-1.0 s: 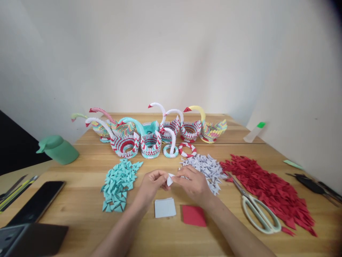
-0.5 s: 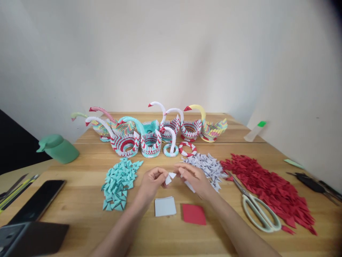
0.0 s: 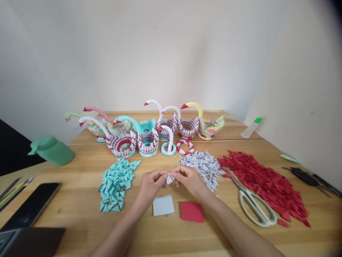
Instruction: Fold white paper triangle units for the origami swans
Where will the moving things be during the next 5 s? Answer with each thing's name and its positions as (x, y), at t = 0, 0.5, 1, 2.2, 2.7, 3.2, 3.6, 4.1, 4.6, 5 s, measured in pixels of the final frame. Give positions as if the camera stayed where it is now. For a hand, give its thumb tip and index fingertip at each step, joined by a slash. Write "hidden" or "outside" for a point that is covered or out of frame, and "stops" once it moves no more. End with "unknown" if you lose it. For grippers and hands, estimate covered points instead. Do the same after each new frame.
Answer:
small folded white paper: (169, 179) (169, 179) (170, 180) (169, 170) (169, 171) (168, 176) stops

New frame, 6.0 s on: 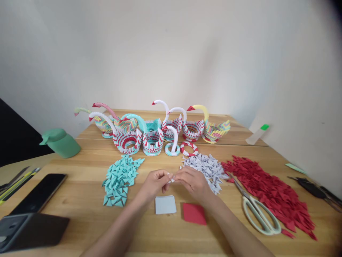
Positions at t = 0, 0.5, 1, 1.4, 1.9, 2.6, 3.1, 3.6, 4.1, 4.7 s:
small folded white paper: (170, 178) (171, 178) (171, 175) (173, 174) (172, 174) (175, 176) stops
left hand: (175, 174)/(169, 183) (175, 175)/(170, 183) (174, 174)/(173, 181) (175, 177)/(174, 182) (176, 176)/(174, 180) (175, 180)/(172, 184) (176, 181)/(176, 184) (177, 180)/(174, 179) (176, 179)/(175, 183) (174, 178)/(173, 180)
right hand: (178, 179)/(173, 181) (180, 178)/(173, 180) (177, 174)/(176, 176) (178, 173)/(178, 171) (178, 174)/(176, 169) (177, 174)/(176, 178) (179, 172)/(182, 180) (180, 171)/(182, 179) (179, 172)/(182, 182) (180, 173)/(185, 184)

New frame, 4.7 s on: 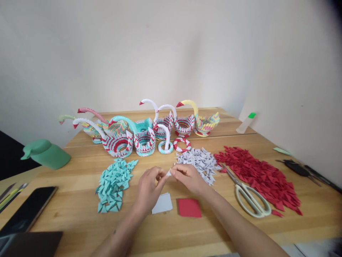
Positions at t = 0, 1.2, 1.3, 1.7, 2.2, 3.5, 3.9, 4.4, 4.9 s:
right hand: (172, 171)/(177, 181) (171, 173)/(173, 178) (171, 173)/(173, 178) (172, 167)/(175, 174) (171, 170)/(172, 176) (171, 171)/(167, 168) stops

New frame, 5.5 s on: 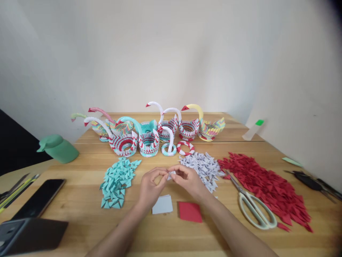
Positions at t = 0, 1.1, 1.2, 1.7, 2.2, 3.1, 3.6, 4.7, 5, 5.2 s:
left hand: (167, 175)/(170, 176) (168, 180)/(173, 171) (168, 179)/(173, 171) (166, 172)/(164, 165) stops

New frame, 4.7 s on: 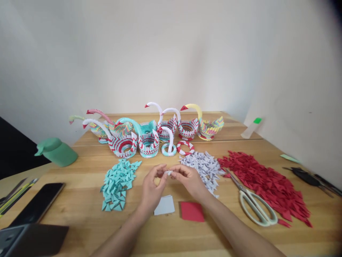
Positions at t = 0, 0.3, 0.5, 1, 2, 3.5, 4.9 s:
left hand: (166, 173)/(166, 166) (167, 174)/(166, 165) (167, 175)/(166, 165) (168, 177)/(169, 167) (168, 177)/(170, 165) (168, 173)/(170, 178) (166, 175)/(167, 180)

